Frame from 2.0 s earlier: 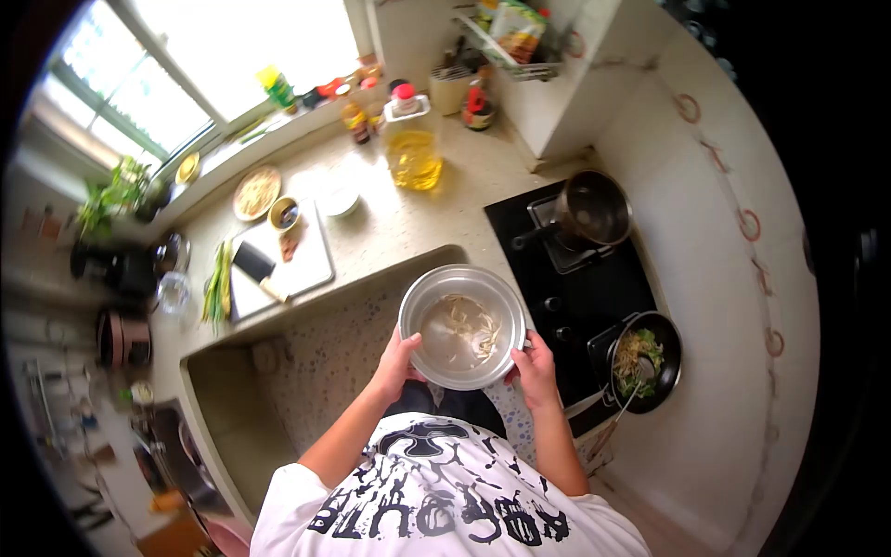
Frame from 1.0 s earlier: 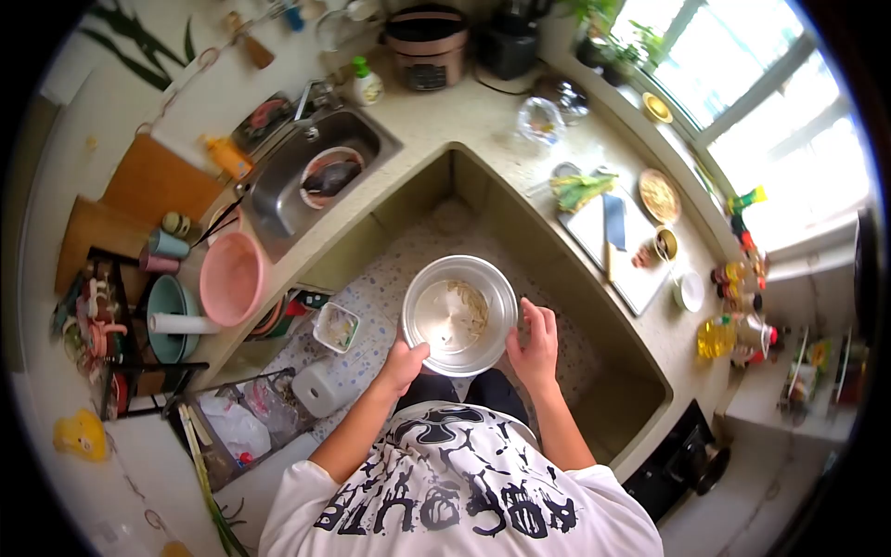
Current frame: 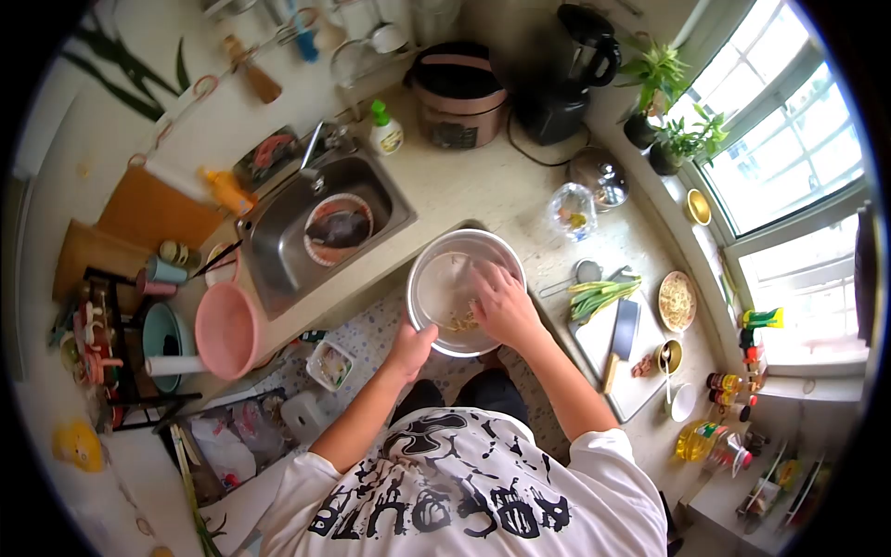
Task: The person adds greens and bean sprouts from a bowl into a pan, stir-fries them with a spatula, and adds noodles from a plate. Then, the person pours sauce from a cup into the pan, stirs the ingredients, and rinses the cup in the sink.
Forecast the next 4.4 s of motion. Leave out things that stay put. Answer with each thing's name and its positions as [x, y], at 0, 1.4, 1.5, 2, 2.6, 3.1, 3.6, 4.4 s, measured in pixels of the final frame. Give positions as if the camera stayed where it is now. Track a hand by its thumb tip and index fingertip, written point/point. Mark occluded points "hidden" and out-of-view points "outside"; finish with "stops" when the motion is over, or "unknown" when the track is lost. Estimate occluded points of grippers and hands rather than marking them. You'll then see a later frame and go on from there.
steel bowl: [466, 291] [591, 166] [590, 165] [596, 172] [599, 168] stops
left hand: [433, 330]/[424, 294] [569, 193]/[580, 154] [568, 192]/[580, 153] [571, 195]/[590, 163] [573, 192]/[589, 156] [571, 189]/[586, 149] [578, 192]/[593, 158] [576, 189]/[593, 157]
right hand: [477, 304]/[473, 273] [573, 202]/[570, 191] [576, 205]/[572, 196] [582, 201]/[579, 186] [583, 203]/[583, 191] [580, 201]/[582, 187] [578, 200]/[580, 185] [586, 213]/[584, 196]

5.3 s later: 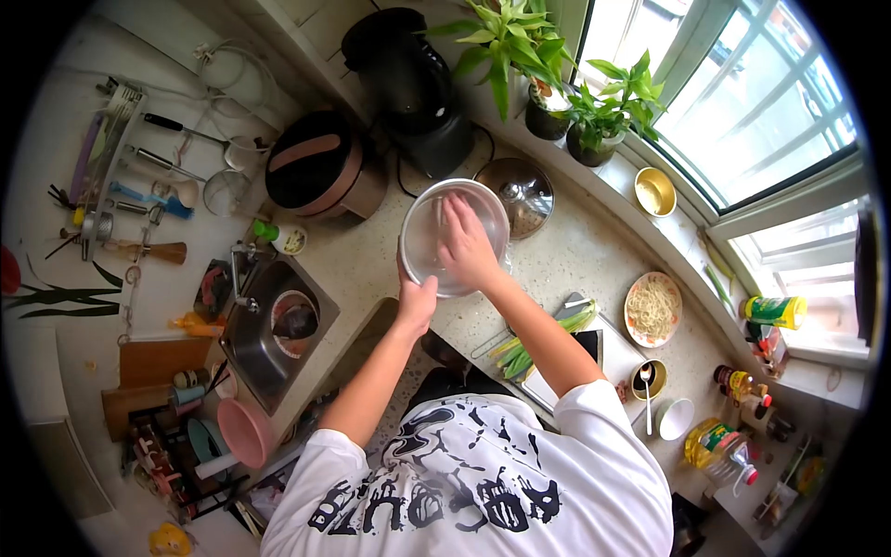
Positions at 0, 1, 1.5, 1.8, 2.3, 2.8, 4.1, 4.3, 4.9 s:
steel bowl: [454, 237] [463, 235] [468, 236] [465, 235] [470, 236] [466, 235] [478, 226] [485, 231] [495, 256]
left hand: [434, 282]/[412, 246] [443, 271]/[423, 240] [445, 281]/[431, 245] [448, 275]/[427, 241] [450, 275]/[434, 245] [448, 280]/[444, 256] [442, 272]/[419, 227] [448, 274]/[433, 229] [454, 281]/[469, 247]
right hand: [444, 244]/[450, 199] [414, 267]/[412, 229] [436, 231]/[446, 196] [421, 269]/[416, 238] [422, 262]/[421, 225] [433, 279]/[421, 264] [458, 282]/[454, 255] [468, 278]/[462, 256] [475, 270]/[469, 248]

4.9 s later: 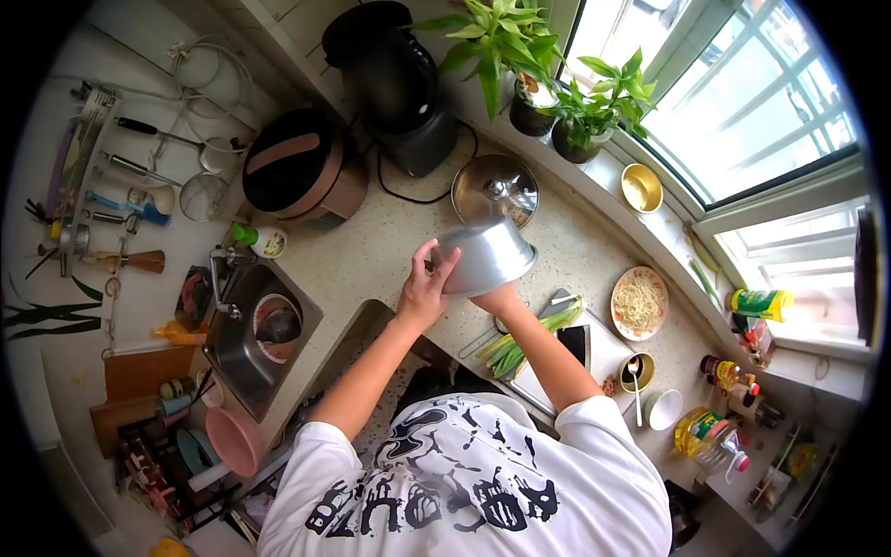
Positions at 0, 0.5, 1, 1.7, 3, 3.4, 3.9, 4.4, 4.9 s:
steel bowl: [482, 256] [433, 230] [451, 238] [387, 245] [391, 265] [391, 265] hidden hidden hidden
left hand: [441, 284]/[457, 249] [413, 269]/[379, 234] [424, 278]/[405, 242] [389, 280]/[374, 267] [399, 329]/[414, 331] [528, 452]/[517, 467] [578, 556]/outside outside outside
right hand: [461, 272]/[455, 249] [471, 286]/[463, 277] [461, 282]/[454, 269] [485, 286]/[478, 278] [510, 468]/[515, 469] [525, 530]/[533, 532] outside outside outside

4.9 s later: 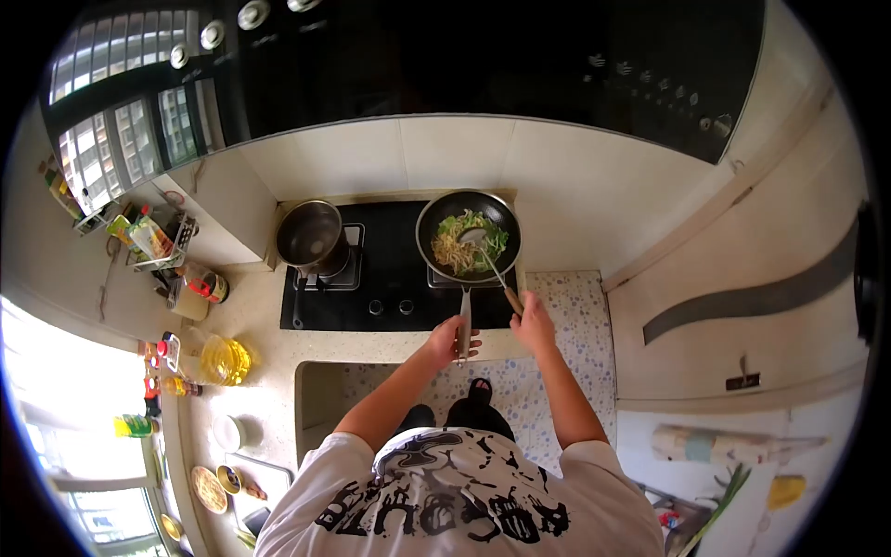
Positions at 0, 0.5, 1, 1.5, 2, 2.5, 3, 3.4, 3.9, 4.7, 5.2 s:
metal spatula with wooden handle: [496, 272] [529, 272] [504, 244] [528, 275] [503, 256] [507, 259] [501, 275] [523, 267] [524, 275] [527, 265] [534, 253]
left hand: [461, 317]/[472, 321] [475, 314]/[478, 328] [476, 317]/[473, 328] [476, 317]/[472, 329] [478, 316]/[475, 330] [478, 316]/[474, 330] [480, 325]/[471, 332] [471, 303]/[459, 314] [471, 309]/[460, 317] [473, 335]/[464, 341] [473, 314]/[464, 320]
right hand: [516, 314]/[526, 293] [560, 303]/[560, 288] [517, 261]/[521, 251] [555, 300]/[555, 287] [513, 271]/[517, 263] [534, 284]/[536, 272] [526, 303]/[527, 289] [554, 302]/[555, 287] [560, 313]/[559, 297] [554, 298]/[556, 286] [560, 284]/[561, 273]

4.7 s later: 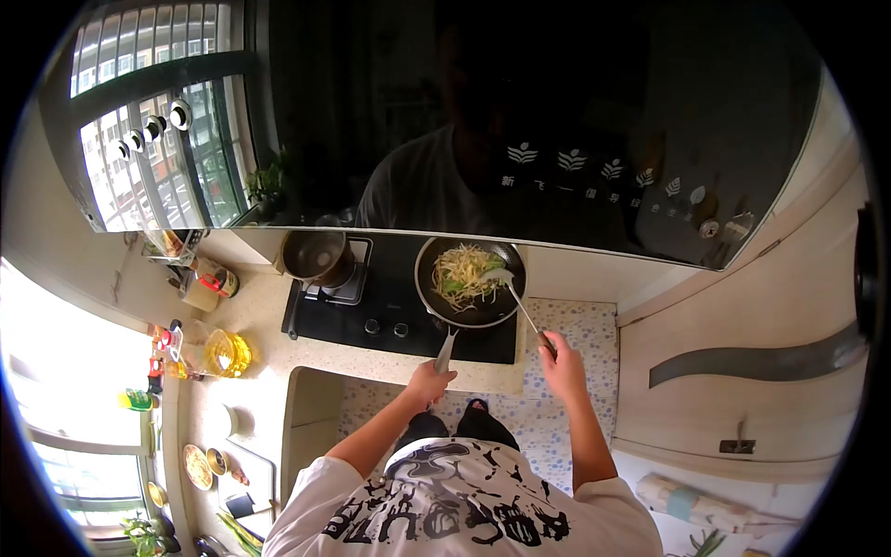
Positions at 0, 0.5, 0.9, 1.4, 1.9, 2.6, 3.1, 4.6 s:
metal spatula with wooden handle: [522, 309] [529, 298] [520, 320] [523, 296] [506, 293] [504, 299] [504, 298] [505, 314]
left hand: [455, 373]/[447, 377] [457, 353]/[448, 357] [453, 387]/[443, 392] [460, 369]/[450, 374] [460, 363]/[448, 368] [463, 363]/[451, 368] [472, 360]/[465, 361] [245, 489]/[241, 489]
right hand: [542, 350]/[547, 336] [548, 338]/[553, 325] [545, 361]/[549, 345] [537, 329]/[541, 314] [527, 327]/[527, 313] [528, 334]/[527, 319] [521, 338]/[525, 320] [263, 450]/[258, 441]

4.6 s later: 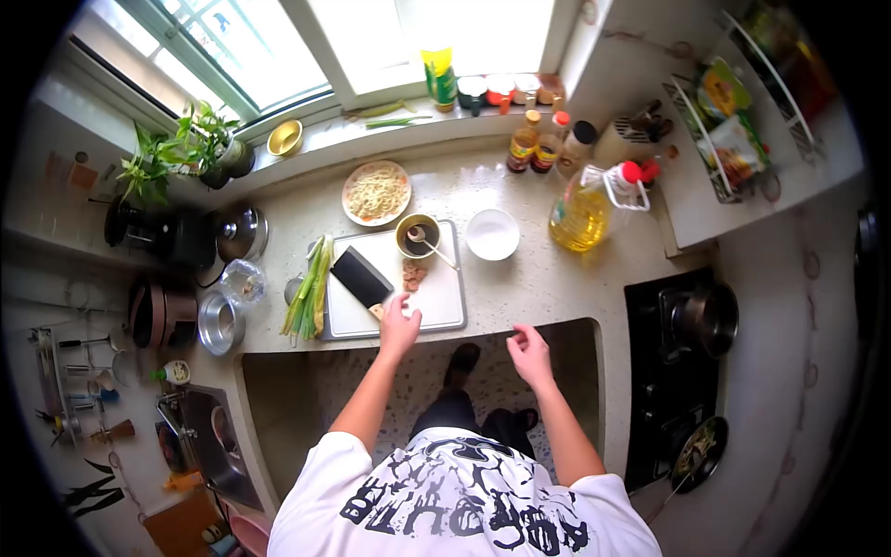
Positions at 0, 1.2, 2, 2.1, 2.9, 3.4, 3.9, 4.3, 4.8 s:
metal spatula with wooden handle: [674, 492] [674, 492] [674, 492] [674, 492] [674, 492] [674, 492] [674, 492] [675, 492] [700, 495]
orange-patterned plate: [376, 194] [377, 192] [588, 333] [630, 384] [701, 488] [705, 467] [708, 465] [717, 457] [726, 452]
cooked noodles: [376, 192] [377, 191] [586, 329] [643, 389] [748, 519] [727, 465] [718, 465] [718, 465] [709, 473]
left hand: [418, 311]/[406, 297] [362, 217]/[356, 212] [533, 352]/[542, 309] [581, 396]/[597, 359] [685, 484]/[696, 465] [689, 464]/[697, 446] [694, 462]/[701, 443] [703, 453]/[713, 437] [716, 448]/[724, 433]
right hand: [510, 340]/[515, 326] [486, 350]/[488, 344] [614, 404]/[637, 380] [629, 429]/[665, 398] [742, 516]/[758, 505] [733, 464]/[742, 454] [714, 466]/[719, 464] [654, 515]/[662, 515] [693, 514]/[698, 510]

